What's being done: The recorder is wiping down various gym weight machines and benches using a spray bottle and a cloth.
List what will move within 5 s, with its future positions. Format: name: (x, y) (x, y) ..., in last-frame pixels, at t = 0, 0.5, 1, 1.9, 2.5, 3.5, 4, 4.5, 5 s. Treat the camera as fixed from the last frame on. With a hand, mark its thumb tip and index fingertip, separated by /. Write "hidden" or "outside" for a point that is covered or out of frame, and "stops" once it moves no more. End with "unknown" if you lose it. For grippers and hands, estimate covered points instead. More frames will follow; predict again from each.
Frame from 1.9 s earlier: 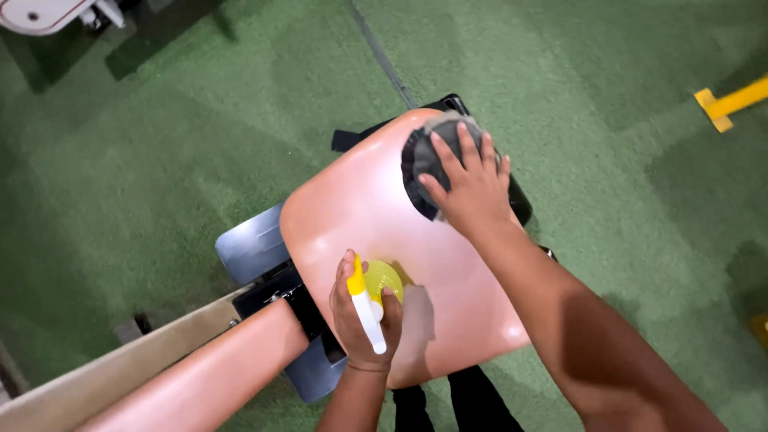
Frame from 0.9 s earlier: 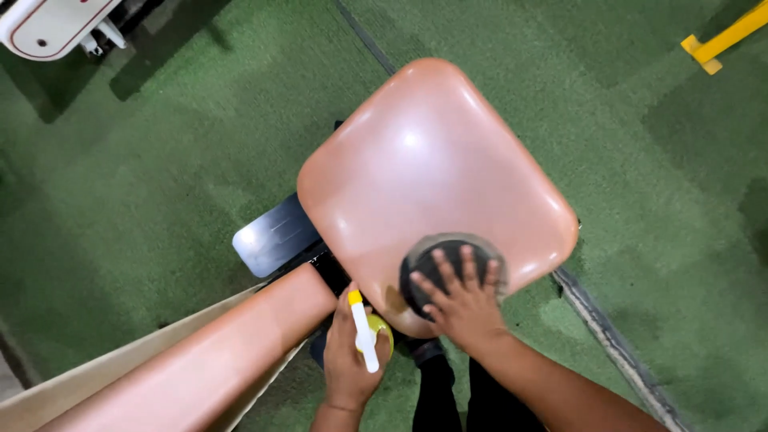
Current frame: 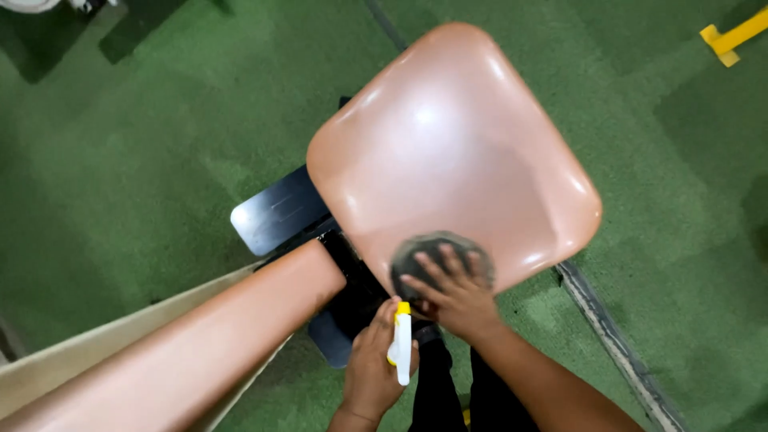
yellow spray bottle with white trigger head: (401, 346) (452, 349) (522, 371) outside outside outside outside outside outside
dark gray round cleaning cloth: (439, 271) (583, 215) (550, 356) outside outside outside outside outside outside
left hand: (413, 343)/(395, 301) (468, 347)/(456, 298) (527, 385)/(542, 323) outside outside outside outside outside outside
right hand: (422, 300)/(407, 270) (581, 213)/(606, 194) (587, 330)/(551, 332) outside outside outside outside outside outside

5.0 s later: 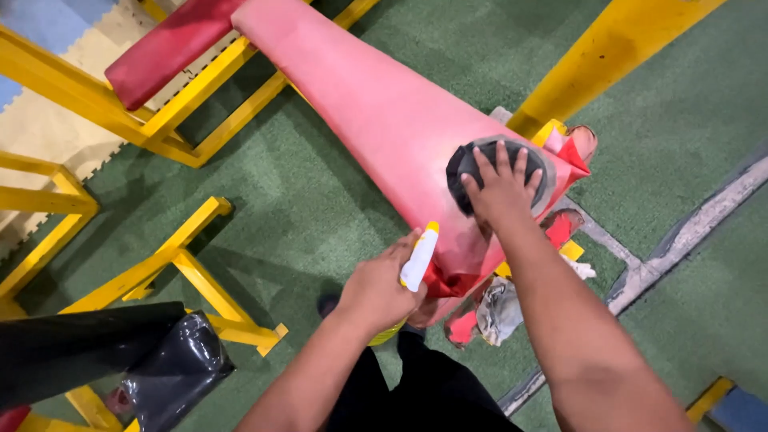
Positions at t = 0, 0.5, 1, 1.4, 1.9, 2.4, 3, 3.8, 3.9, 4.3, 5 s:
yellow spray bottle with white trigger head: (414, 266) (401, 204) (341, 157) (352, 142) (361, 85) (386, 76) (343, 78) (339, 70) (337, 63) (320, 53) (317, 63)
dark gray round cleaning cloth: (497, 178) (474, 203) (458, 168) (485, 158) (500, 140) (447, 96) (490, 117) (389, 46) (393, 53) (382, 79) (365, 65)
left hand: (421, 287)/(419, 237) (403, 222)/(405, 187) (337, 171)/(351, 144) (343, 151)/(362, 124) (357, 93)/(371, 63) (375, 84)/(400, 51) (330, 79)/(358, 59) (333, 73)/(354, 52) (331, 70)/(349, 48) (318, 61)/(331, 37) (310, 68)/(327, 46)
right hand: (463, 182)/(473, 156) (439, 214)/(449, 185) (421, 164)/(438, 142) (453, 148)/(475, 132) (473, 117)/(494, 115) (416, 86)/(435, 78) (468, 108)/(498, 98) (363, 49)/(376, 32) (365, 61)/(380, 41) (350, 93)/(360, 69) (338, 73)/(354, 63)

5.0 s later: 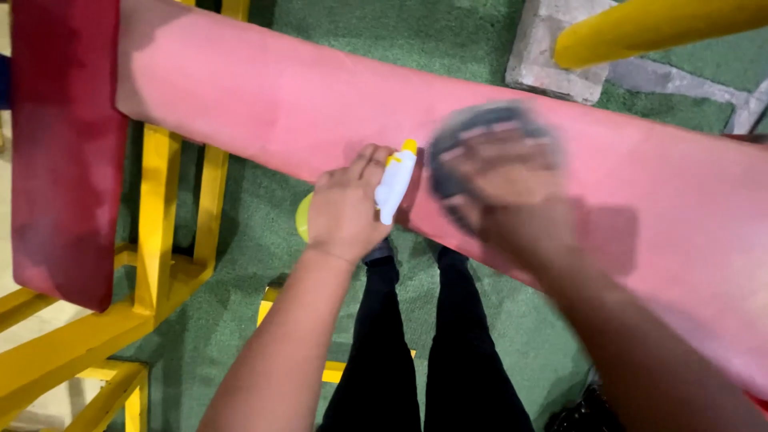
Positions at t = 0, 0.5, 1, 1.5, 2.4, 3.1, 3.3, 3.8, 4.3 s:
yellow spray bottle with white trigger head: (391, 187) (389, 198) (367, 161) (336, 182) (283, 140) (302, 148) (309, 153) (241, 242) (295, 287)
dark gray round cleaning cloth: (492, 162) (463, 98) (447, 138) (448, 125) (423, 155) (377, 98) (439, 109) (415, 147) (374, 191)
left hand: (384, 202)/(387, 146) (381, 203)/(388, 159) (354, 183)/(355, 134) (324, 203)/(324, 169) (305, 140)/(255, 78) (321, 137)/(274, 89) (329, 136)/(285, 93) (260, 233)/(210, 199) (320, 277)/(291, 230)
right hand: (451, 199)/(458, 159) (417, 106)/(422, 69) (409, 176)/(397, 134) (405, 159)/(409, 99) (393, 197)/(378, 149) (343, 119)/(336, 71) (405, 126)/(414, 73) (363, 182)/(380, 135) (373, 229)/(339, 207)

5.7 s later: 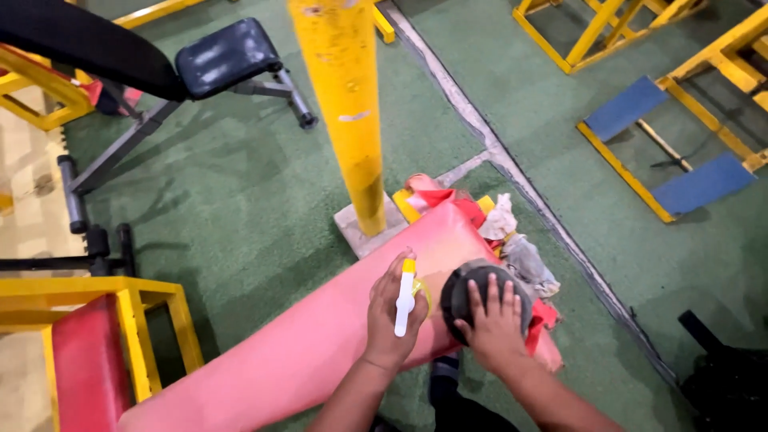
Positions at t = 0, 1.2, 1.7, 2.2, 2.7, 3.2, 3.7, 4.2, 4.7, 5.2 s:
yellow spray bottle with white trigger head: (408, 298) (437, 274) (436, 277) (437, 279) (420, 288) (349, 358) outside outside outside outside
dark gray round cleaning cloth: (485, 302) (456, 227) (500, 274) (450, 231) (456, 246) (442, 309) (412, 317) (363, 366) (315, 357) (288, 368)
left hand: (423, 298)/(410, 257) (447, 276)/(434, 243) (449, 275)/(434, 245) (449, 274)/(438, 247) (432, 284)/(418, 254) (360, 350)/(343, 321) outside/(261, 400) outside outside outside
right hand: (458, 320)/(473, 281) (456, 233)/(464, 200) (488, 302)/(482, 267) (435, 245)/(430, 216) (448, 268)/(439, 239) (427, 338)/(411, 307) (393, 345)/(381, 313) (358, 366)/(348, 351) (311, 332)/(303, 351) (282, 340)/(277, 355)

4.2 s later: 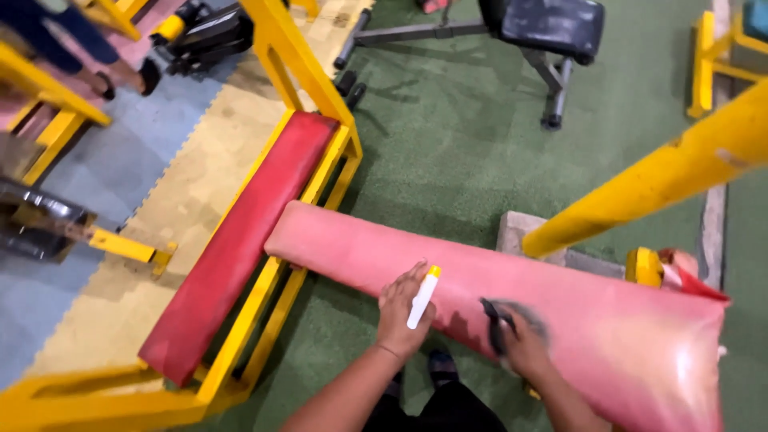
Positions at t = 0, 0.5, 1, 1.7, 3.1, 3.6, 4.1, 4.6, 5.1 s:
yellow spray bottle with white trigger head: (421, 299) (436, 315) (418, 320) (317, 297) (338, 268) (334, 258) (338, 255) (358, 236) (390, 251)
dark gray round cleaning cloth: (510, 329) (503, 287) (475, 274) (413, 279) (463, 259) (407, 240) (397, 249) (529, 267) (520, 309)
left hand: (429, 305)/(429, 267) (446, 317)/(437, 277) (432, 323)/(412, 282) (326, 309)/(318, 266) (347, 276)/(343, 242) (343, 264)/(338, 231) (346, 261)/(344, 228) (360, 246)/(369, 209) (390, 260)/(407, 225)
right hand: (508, 325)/(505, 308) (521, 269)/(496, 275) (495, 253)/(474, 259) (436, 253)/(424, 255) (442, 280)/(449, 248) (398, 264)/(389, 236) (394, 275)/(378, 258) (510, 282)/(513, 257) (520, 319)/(524, 297)

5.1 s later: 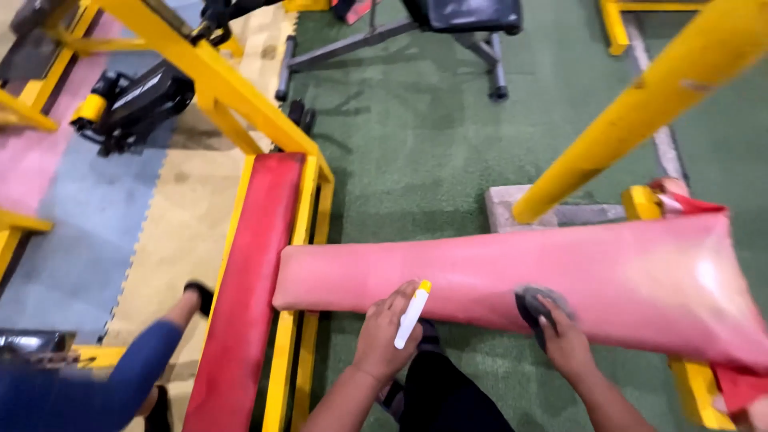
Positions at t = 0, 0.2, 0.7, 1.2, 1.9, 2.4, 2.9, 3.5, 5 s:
yellow spray bottle with white trigger head: (410, 316) (426, 322) (502, 333) (534, 345) (404, 360) (289, 374) (283, 335) (250, 290) (239, 326)
dark gray round cleaning cloth: (540, 312) (536, 309) (678, 302) (573, 322) (445, 332) (363, 308) (330, 297) (299, 265) (299, 276)
left hand: (413, 324)/(418, 283) (431, 332)/(436, 289) (512, 342)/(516, 301) (544, 346)/(546, 310) (418, 355)/(396, 324) (301, 373)/(282, 338) (294, 329)/(277, 304) (262, 288)/(242, 268) (248, 315)/(241, 318)
right hand: (543, 322)/(539, 298) (545, 311)/(542, 289) (682, 315)/(695, 293) (569, 338)/(555, 313) (449, 328)/(437, 314) (370, 307)/(365, 291) (333, 291)/(330, 282) (303, 263)/(297, 259) (301, 288)/(291, 282)

